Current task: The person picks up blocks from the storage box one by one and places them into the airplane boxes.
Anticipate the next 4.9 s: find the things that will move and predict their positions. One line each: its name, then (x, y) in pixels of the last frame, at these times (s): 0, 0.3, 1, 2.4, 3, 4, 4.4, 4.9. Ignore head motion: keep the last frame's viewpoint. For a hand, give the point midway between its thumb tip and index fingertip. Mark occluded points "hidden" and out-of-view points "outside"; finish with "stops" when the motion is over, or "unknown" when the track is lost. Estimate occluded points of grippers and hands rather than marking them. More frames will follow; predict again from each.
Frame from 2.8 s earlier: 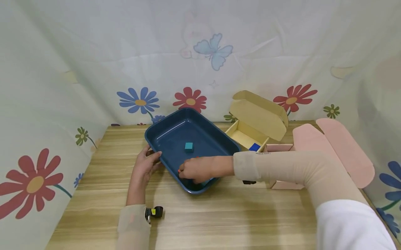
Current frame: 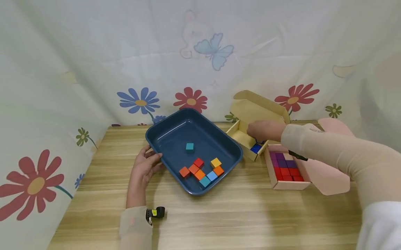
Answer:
red block: (199, 162) (199, 162) (199, 162) hidden hidden (204, 146) (217, 135) (230, 130)
right hand: (252, 138) (254, 139) (241, 136) (192, 166) (194, 166) (199, 150) (211, 137) (225, 134)

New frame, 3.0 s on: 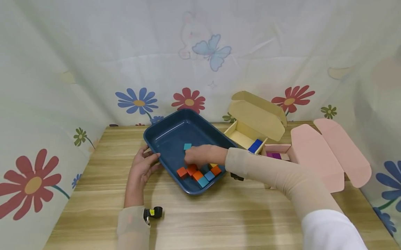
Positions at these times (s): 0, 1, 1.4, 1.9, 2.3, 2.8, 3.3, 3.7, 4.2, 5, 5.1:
red block: hidden (202, 146) (215, 135) (228, 130) (236, 133) (245, 144) stops
right hand: (191, 166) (197, 150) (209, 138) (223, 134) (232, 137) (237, 144) (235, 145) (219, 128) (188, 154) (177, 173) (178, 174)

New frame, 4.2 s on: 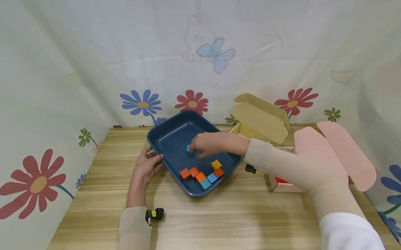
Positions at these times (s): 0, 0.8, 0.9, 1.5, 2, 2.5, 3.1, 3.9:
red-orange block: (185, 174) (184, 174) (184, 174) (187, 173) (194, 165) (200, 156) (208, 151) (212, 145)
right hand: (191, 155) (180, 175) (181, 175) (185, 172) (192, 164) (196, 155) (204, 153) (208, 147)

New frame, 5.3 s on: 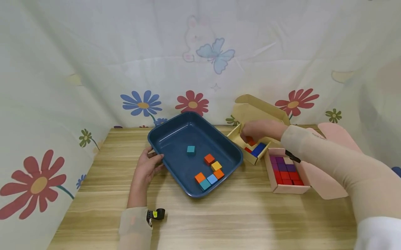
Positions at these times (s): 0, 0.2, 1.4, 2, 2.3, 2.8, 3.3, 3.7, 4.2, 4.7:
red-orange block: (209, 159) (209, 159) (209, 159) (209, 159) (206, 159) (207, 159) (206, 159) (211, 145) (239, 133) (250, 136)
right hand: (246, 141) (246, 142) (241, 141) (206, 155) (203, 161) (205, 162) (204, 161) (207, 146) (234, 134) (246, 137)

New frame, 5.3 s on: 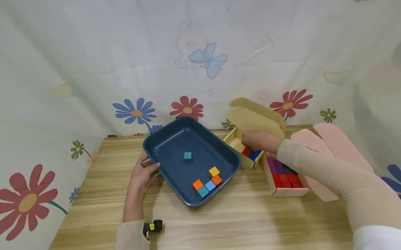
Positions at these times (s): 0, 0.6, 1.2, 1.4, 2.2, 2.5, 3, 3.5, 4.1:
teal block: (187, 156) (187, 156) (187, 156) (187, 156) (187, 158) (187, 159) (188, 159) (188, 158) (206, 139)
right hand: (245, 145) (244, 146) (209, 146) (200, 148) (183, 159) (184, 160) (185, 159) (184, 159) (200, 142)

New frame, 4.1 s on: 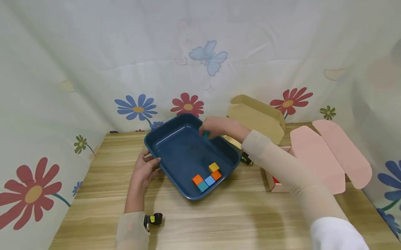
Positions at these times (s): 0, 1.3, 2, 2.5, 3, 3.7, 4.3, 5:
teal block: (206, 135) (236, 142) (238, 146) stops
bright orange block: (197, 180) (197, 180) (197, 180) (197, 180) hidden hidden (197, 173) (211, 150)
right hand: (200, 139) (232, 144) (228, 143) (203, 158) (196, 186) (196, 178) (194, 172) (207, 151)

